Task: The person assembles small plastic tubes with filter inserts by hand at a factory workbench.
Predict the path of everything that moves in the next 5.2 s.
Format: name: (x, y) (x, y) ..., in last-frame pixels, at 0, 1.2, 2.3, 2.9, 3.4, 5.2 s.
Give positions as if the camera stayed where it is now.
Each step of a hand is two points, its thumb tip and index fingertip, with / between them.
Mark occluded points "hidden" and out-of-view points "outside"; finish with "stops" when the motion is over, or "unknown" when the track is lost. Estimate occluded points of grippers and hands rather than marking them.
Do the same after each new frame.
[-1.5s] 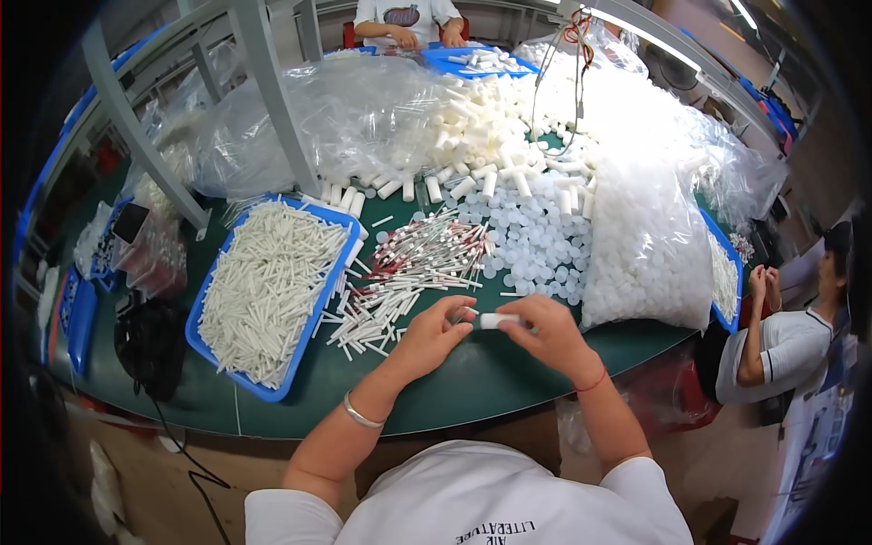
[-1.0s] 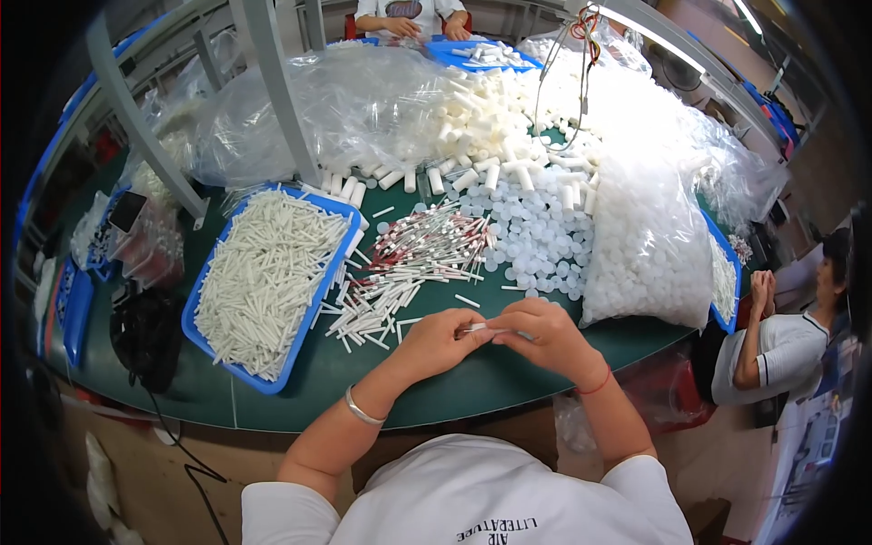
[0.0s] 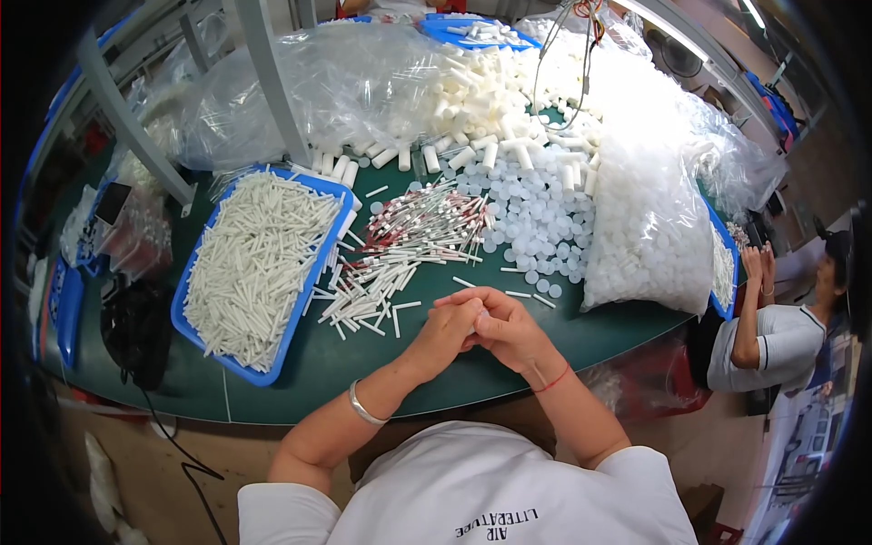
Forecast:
white cylindrical filter insert: (481, 315) (561, 430) hidden hidden hidden hidden
large clear plastic bag of tubes: (302, 98) (302, 98) (302, 98) (278, 93) (307, 79) (330, 49)
left hand: (474, 299)/(481, 330) (558, 406)/(555, 424) (189, 136)/(188, 152) (173, 91)/(178, 93) (192, 16)/(196, 16) (169, 14)/outside
right hand: (478, 315)/(452, 297) (549, 444)/(575, 418) (341, 124)/(345, 70) (363, 25)/(363, 29) (306, 15)/outside outside

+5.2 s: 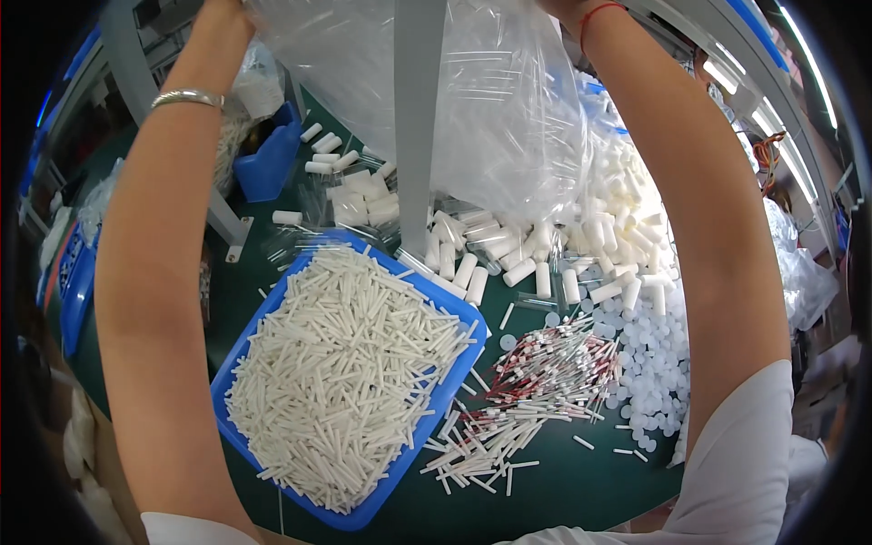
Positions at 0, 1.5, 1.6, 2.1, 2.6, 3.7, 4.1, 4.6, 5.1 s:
large clear plastic bag of tubes: (456, 95) (314, 114) (369, 99) (395, 126) (345, 112) (359, 117) stops
left hand: outside (213, 26)/(228, 26) (215, 60)/(228, 60) (307, 144)/(295, 148) (247, 94)/(242, 91) (384, 297)/(366, 234) (507, 480)/(522, 457) (562, 438)/(567, 429) (571, 425)/(572, 415)
right hand: outside (396, 26)/(388, 27) (372, 40)/(368, 34) (476, 90)/(496, 71) (376, 158)/(383, 102) (595, 267)/(591, 230) (612, 398)/(608, 391) (579, 398)/(575, 394) (592, 387)/(596, 381)

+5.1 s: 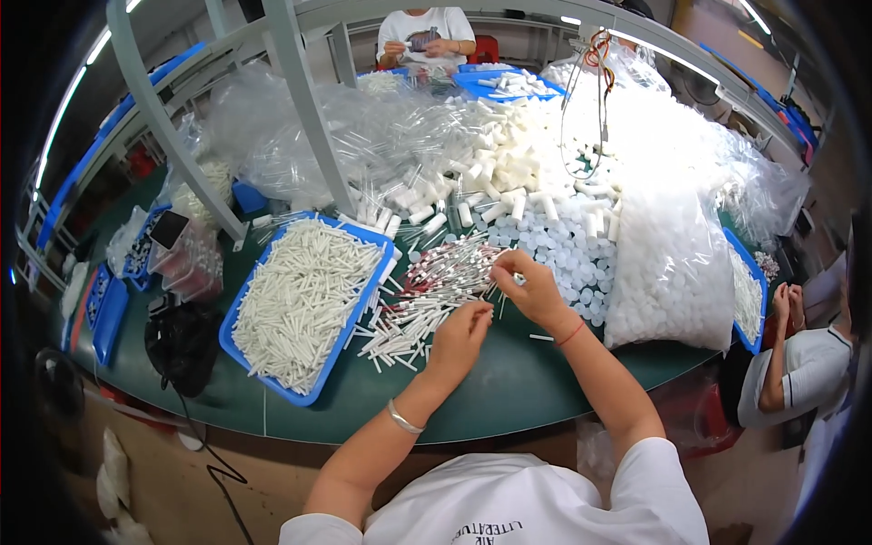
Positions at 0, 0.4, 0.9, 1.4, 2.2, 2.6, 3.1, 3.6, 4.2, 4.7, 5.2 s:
thin white sleeve: (485, 315) (482, 311) (499, 338) (525, 324) (567, 299) (558, 306) (547, 311) (550, 306) (570, 291) hidden hidden
thin metal pin with red wire: hidden (497, 310) (515, 337) (514, 333) (542, 297) (533, 305) (529, 313) (535, 308) (557, 299) hidden hidden
translucent round cap: hidden hidden hidden hidden (513, 301) (509, 305) (517, 315) (526, 309) (550, 304) (543, 308) (518, 322)
white cylindrical filter insert: hidden (433, 222) (433, 222) (433, 222) (433, 222) (433, 222) (433, 222) (433, 222) (434, 223) (438, 217) (503, 338)
left hand: (486, 316)/(487, 309) (483, 314)/(486, 308) (495, 341)/(495, 332) (502, 327)/(499, 315) (509, 302)/(513, 292) (500, 305)/(507, 296) (512, 316)/(516, 307) (523, 315)/(522, 300) (425, 225)/(417, 219) (440, 227)/(434, 222) (500, 339)/(506, 331)
right hand: (494, 280)/(495, 274) (502, 317)/(501, 310) (520, 342)/(510, 316) (518, 334)/(517, 326) (552, 301)/(549, 292) (540, 310)/(536, 300) (531, 319)/(531, 310) (534, 311)/(530, 307) (558, 297)/(552, 297) (550, 300)/(542, 305) (519, 333)/(515, 322)

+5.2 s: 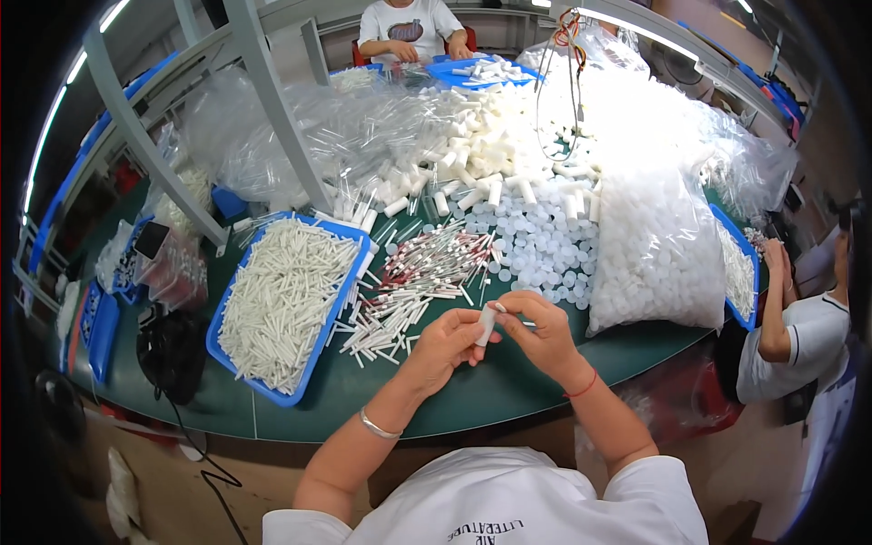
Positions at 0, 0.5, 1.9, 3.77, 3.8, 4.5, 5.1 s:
white cylindrical filter insert: (485, 326) (482, 340) (484, 367) (498, 382) (504, 385) (598, 454) hidden
left hand: (482, 326)/(489, 318) (481, 335)/(486, 333) (502, 369)/(495, 369) (493, 342)/(502, 374) (497, 347)/(506, 377) (527, 470)/(529, 464) (431, 455)/(425, 453)
right hand: (501, 319)/(496, 309) (509, 336)/(507, 328) (507, 376)/(500, 362) (498, 406)/(504, 346) (502, 409)/(509, 350) (583, 463)/(602, 443) (558, 394)/(561, 379)

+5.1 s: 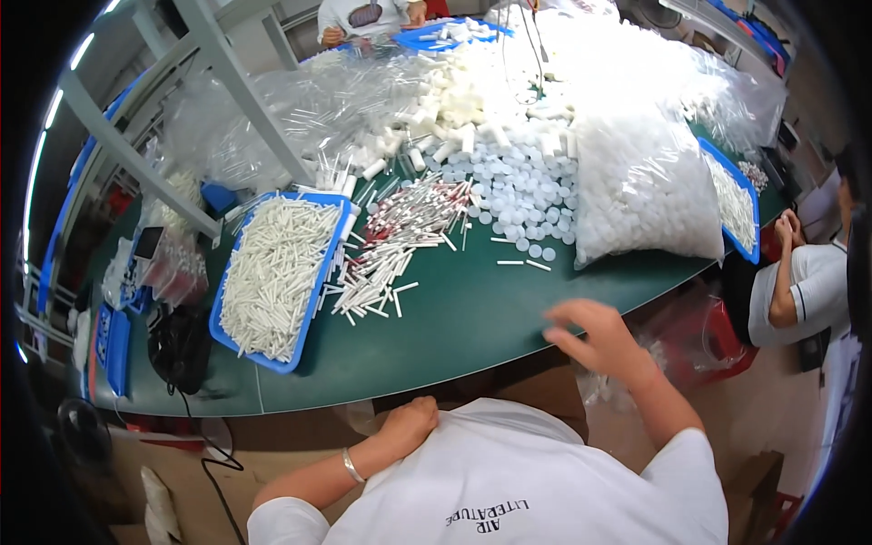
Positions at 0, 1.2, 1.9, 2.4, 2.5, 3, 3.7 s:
thin metal pin with red wire: hidden hidden hidden (469, 197) (476, 187) (475, 194) (454, 230)
left hand: (437, 414)/(431, 413) (414, 257)/(412, 247) (391, 258)/(389, 250) (557, 336)/(557, 332) (560, 326)/(557, 321) (470, 249)/(473, 243) (454, 242)/(457, 239)
right hand: (551, 333)/(552, 317) (433, 205)/(435, 198) (429, 229)/(432, 224) (477, 201)/(477, 194) (484, 189)/(483, 184) (478, 195)/(471, 193) (457, 229)/(451, 224)

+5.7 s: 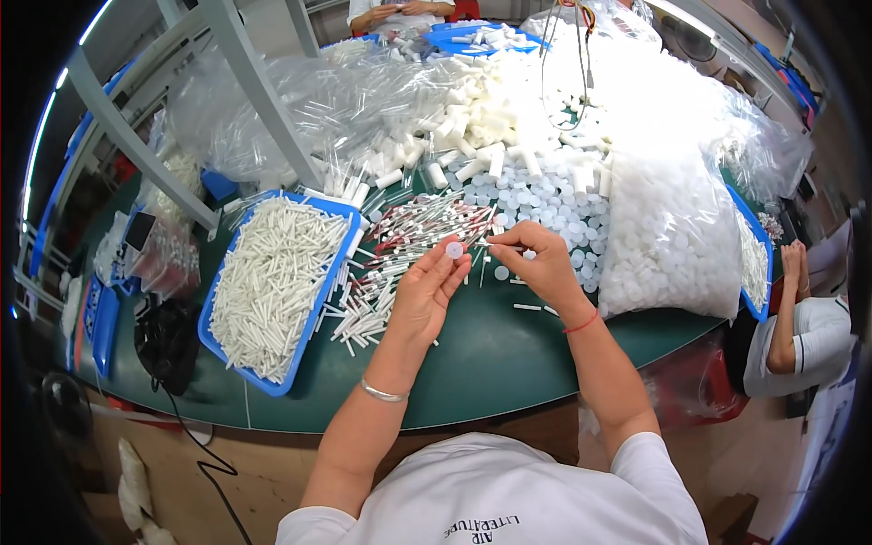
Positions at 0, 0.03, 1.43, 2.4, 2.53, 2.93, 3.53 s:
thin metal pin with red wire: (484, 244) (483, 246) (490, 251) (521, 230) (517, 228) (504, 222) (474, 268)
translucent round cap: (454, 249) (453, 250) (484, 254) (528, 228) (522, 227) (505, 223) hidden
white cylindrical filter insert: hidden hidden hidden hidden hidden (480, 230) (456, 271)
left hand: (446, 256)/(452, 239) (446, 255)/(451, 239) (484, 263)/(484, 247) (492, 151)/(477, 137) (481, 166)/(469, 162) (471, 239)/(465, 231) (448, 261)/(452, 261)
right hand: (495, 249)/(495, 239) (496, 251)/(495, 242) (499, 256)/(496, 259) (532, 218)/(531, 224) (523, 219)/(523, 222) (503, 233)/(504, 222) (483, 267)/(480, 257)

